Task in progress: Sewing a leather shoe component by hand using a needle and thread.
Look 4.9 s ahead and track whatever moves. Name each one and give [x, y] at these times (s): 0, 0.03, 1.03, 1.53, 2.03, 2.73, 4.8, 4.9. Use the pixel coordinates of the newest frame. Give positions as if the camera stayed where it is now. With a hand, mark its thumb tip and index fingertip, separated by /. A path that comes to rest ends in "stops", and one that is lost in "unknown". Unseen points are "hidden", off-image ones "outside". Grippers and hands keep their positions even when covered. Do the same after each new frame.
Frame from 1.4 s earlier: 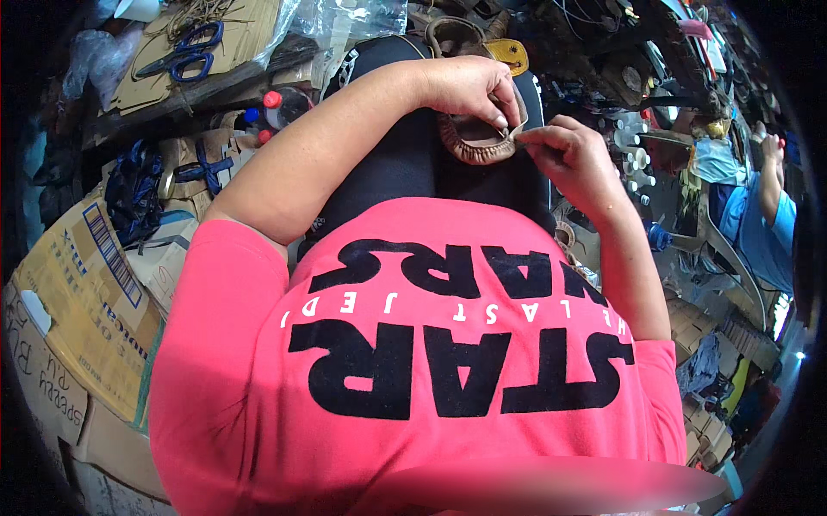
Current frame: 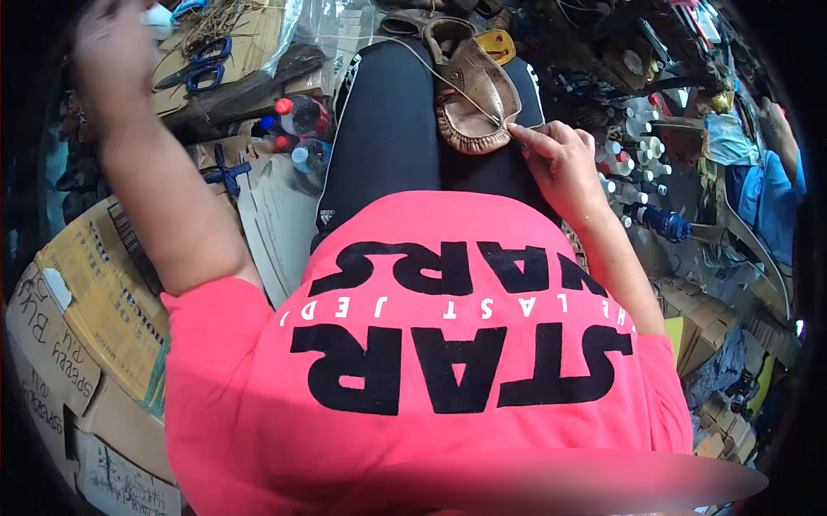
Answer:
tan thread with needles: [465, 95] [462, 93] [494, 123] [497, 121] [496, 119] [515, 122] [484, 106] [475, 102]
left hand: outside outside [466, 116]/[480, 111] [474, 114]/[484, 112] [475, 118]/[476, 109] [473, 121]/[472, 115] [135, 72]/[132, 60] [264, 53]/[268, 31]
right hand: [531, 153]/[512, 132] [532, 153]/[512, 132] [538, 142]/[510, 124] [525, 137]/[506, 120] [509, 129]/[502, 116] [536, 140]/[541, 132] [666, 220]/[665, 212] [634, 200]/[628, 191]

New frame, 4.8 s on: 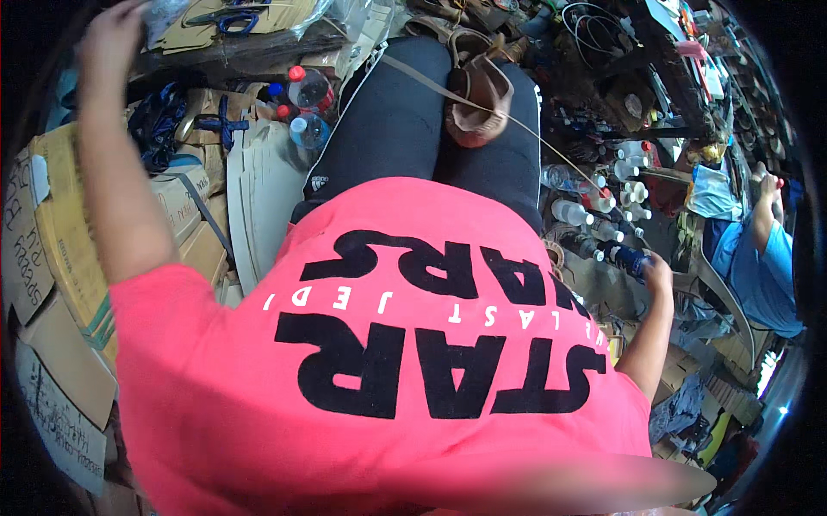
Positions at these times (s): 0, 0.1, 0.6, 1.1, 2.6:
brown leather moccasin upper: [478, 103] [478, 103] [476, 118] [477, 122] [476, 107]
tan thread with needles: [488, 111] [480, 108] [511, 124] [506, 128] [493, 119]
left hand: outside [305, 12]/outside [496, 121]/[497, 116] [490, 127]/[506, 129] outside/[371, 27]
right hand: [639, 260]/[638, 254] [610, 235]/[605, 225] [533, 125]/[527, 116] [521, 147]/[514, 134] [572, 215]/[574, 229]

